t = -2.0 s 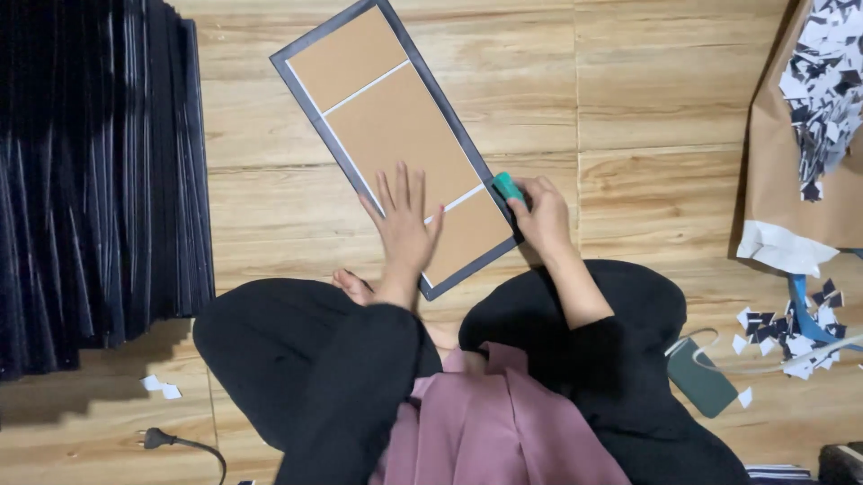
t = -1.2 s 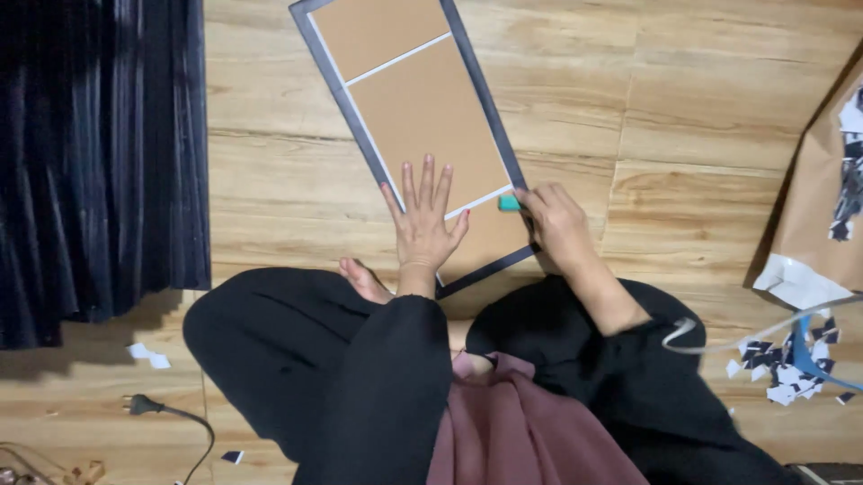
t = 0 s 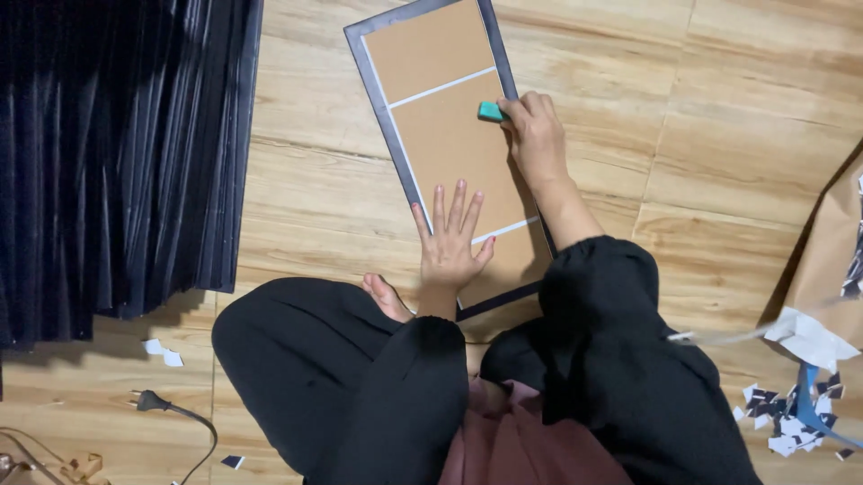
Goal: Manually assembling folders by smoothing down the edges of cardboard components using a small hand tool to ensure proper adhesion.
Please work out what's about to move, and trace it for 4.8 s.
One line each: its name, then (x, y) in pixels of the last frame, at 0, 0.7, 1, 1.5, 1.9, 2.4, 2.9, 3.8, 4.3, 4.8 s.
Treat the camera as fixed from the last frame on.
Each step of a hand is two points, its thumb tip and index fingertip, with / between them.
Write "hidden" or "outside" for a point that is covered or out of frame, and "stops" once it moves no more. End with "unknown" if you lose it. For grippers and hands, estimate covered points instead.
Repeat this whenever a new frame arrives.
small green smoothing tool: (498, 113) (512, 80) (517, 124) (518, 119) (515, 90) (534, 167) (495, 16) (490, 9) (494, 37) (528, 147)
right hand: (499, 123)/(500, 108) (514, 99)/(514, 74) (512, 142)/(516, 121) (513, 135)/(518, 120) (512, 110)/(516, 89) (530, 182)/(535, 168) (501, 44)/(496, 8) (499, 39)/(492, 2) (507, 65)/(496, 32) (530, 170)/(530, 147)

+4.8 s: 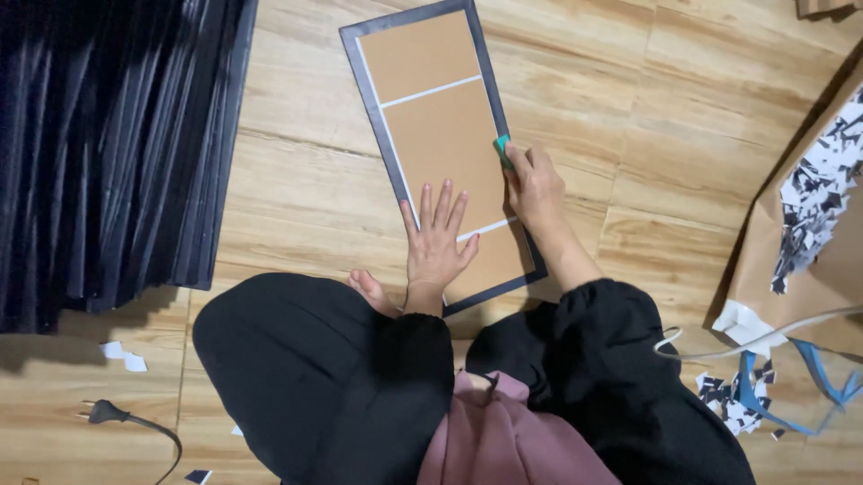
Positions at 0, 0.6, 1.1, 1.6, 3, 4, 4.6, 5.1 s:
black-edged cardboard folder panel: (445, 155) (458, 166) (458, 169) (459, 169) (465, 175) (463, 177) (452, 166) (451, 171)
small green smoothing tool: (504, 151) (538, 262) (538, 274) (535, 265) (510, 297) (530, 271) (509, 272) (534, 241)
right hand: (506, 173)/(507, 151) (547, 273)/(543, 263) (541, 285)/(538, 274) (544, 274)/(535, 264) (521, 298)/(519, 296) (542, 269)/(539, 270) (517, 269)/(517, 270) (545, 243)/(548, 249)

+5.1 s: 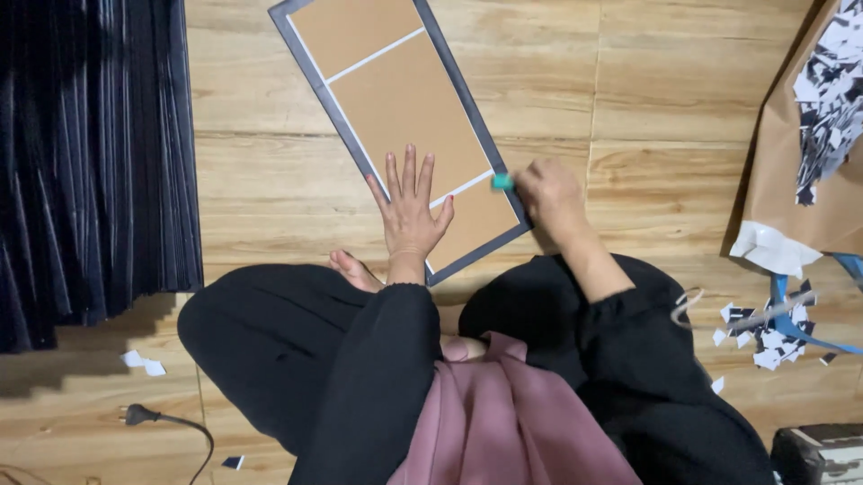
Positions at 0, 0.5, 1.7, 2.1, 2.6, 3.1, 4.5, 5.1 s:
black-edged cardboard folder panel: (403, 124) (404, 123) (407, 121) (407, 141) (444, 230) (444, 230) (428, 133) (438, 126)
small green smoothing tool: (507, 182) (493, 155) (450, 69) (497, 214) (508, 245) (557, 290) (562, 177) (544, 172)
left hand: (448, 199)/(430, 155) (449, 200)/(431, 156) (453, 202)/(436, 158) (451, 202)/(433, 159) (282, 464)/(276, 402) outside (429, 200)/(386, 166) (413, 184)/(377, 161)
right hand: (518, 182)/(523, 187) (499, 161)/(499, 152) (452, 92)/(459, 80) (497, 227)/(507, 216) (527, 252)/(530, 243) (571, 309)/(582, 300) (555, 193)/(561, 185) (534, 185)/(538, 194)

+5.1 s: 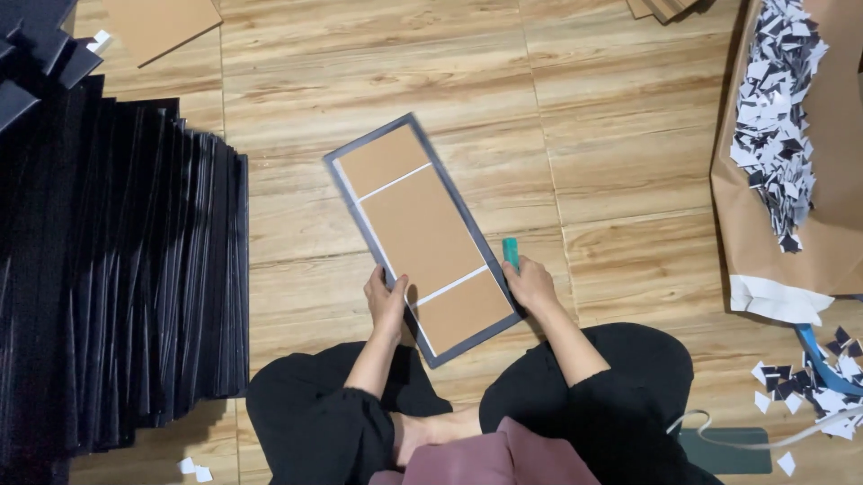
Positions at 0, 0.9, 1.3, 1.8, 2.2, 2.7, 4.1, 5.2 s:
black-edged cardboard folder panel: (421, 236) (423, 217) (407, 229) (406, 230) (406, 231) (405, 232) (353, 234) (355, 240)
small green smoothing tool: (511, 255) (543, 232) (459, 258) (509, 227) (509, 224) (531, 217) (468, 275) (465, 190)
left hand: (406, 278)/(380, 267) (452, 281)/(439, 247) (432, 301)/(417, 265) unknown
right hand: (504, 266)/(513, 273) (543, 243)/(550, 234) (470, 270)/(463, 262) (513, 240)/(513, 230) (509, 241)/(511, 227) (528, 227)/(536, 220) (471, 287)/(472, 275) (469, 201)/(471, 193)

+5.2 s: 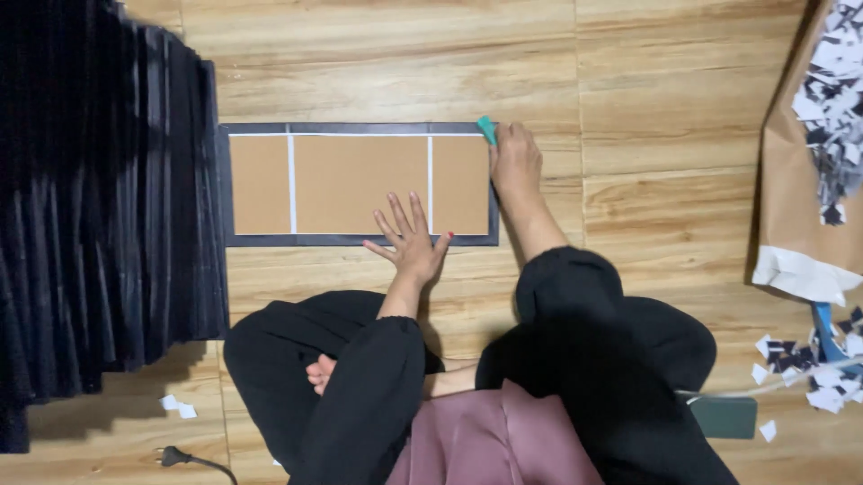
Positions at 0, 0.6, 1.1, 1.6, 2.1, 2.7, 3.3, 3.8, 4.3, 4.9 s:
black-edged cardboard folder panel: (360, 185) (360, 180) (368, 187) (368, 186) (387, 199) (383, 214) (393, 234) (382, 226) (375, 190) (412, 200)
small green smoothing tool: (488, 132) (483, 227) (587, 227) stops
left hand: (447, 235)/(412, 197) (448, 228)/(413, 192) (445, 249)/(422, 209) (448, 255)/(422, 211) (464, 283)/(439, 256) (414, 266)/(409, 262) (441, 279)/(438, 283) (432, 271)/(435, 271) (413, 246)/(409, 238) (281, 226)/(286, 224)
right hand: (493, 148)/(497, 138) (489, 242)/(491, 233) (534, 224)/(540, 209) (482, 222)/(492, 210) (505, 233)/(513, 209) (733, 251)/(724, 221) (770, 235)/(740, 245) (508, 252)/(528, 214) (494, 250)/(511, 242) (557, 222)/(564, 200)

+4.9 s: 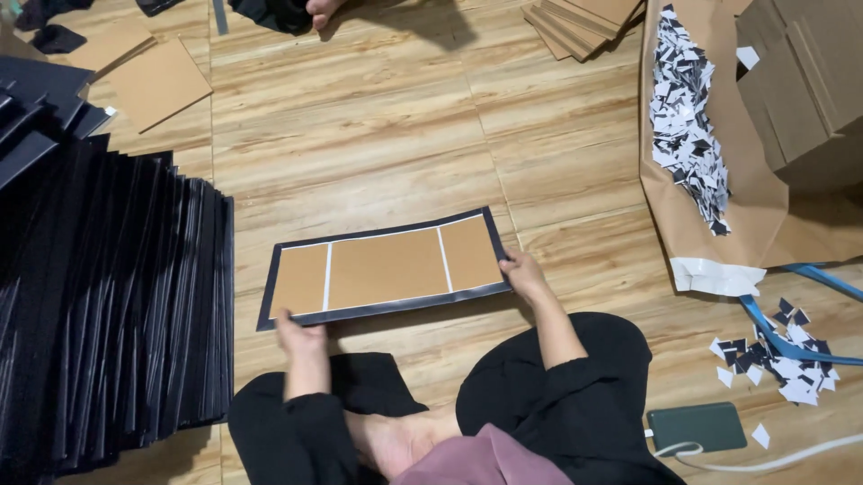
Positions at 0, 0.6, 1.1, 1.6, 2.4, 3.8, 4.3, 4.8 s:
black-edged cardboard folder panel: (386, 268) (347, 240) (390, 242) (401, 241) (401, 235) (417, 241) (406, 253) (350, 241)
small green smoothing tool: (518, 260) (508, 252) (505, 256) (495, 262) (433, 142) (461, 161) (517, 241) (451, 268)
left hand: (282, 308)/(286, 311) (265, 316)/(253, 323) (401, 330)/(385, 337) (458, 304)/(460, 311) (424, 286)/(413, 253) (433, 294)/(420, 257) (399, 281)/(392, 259) (421, 292)/(401, 269)
right hand: (498, 263)/(501, 248) (491, 254)/(508, 233) (510, 274)/(507, 246) (501, 267)/(496, 250) (436, 151)/(432, 133) (465, 164)/(465, 156) (515, 248)/(523, 241) (452, 278)/(449, 254)

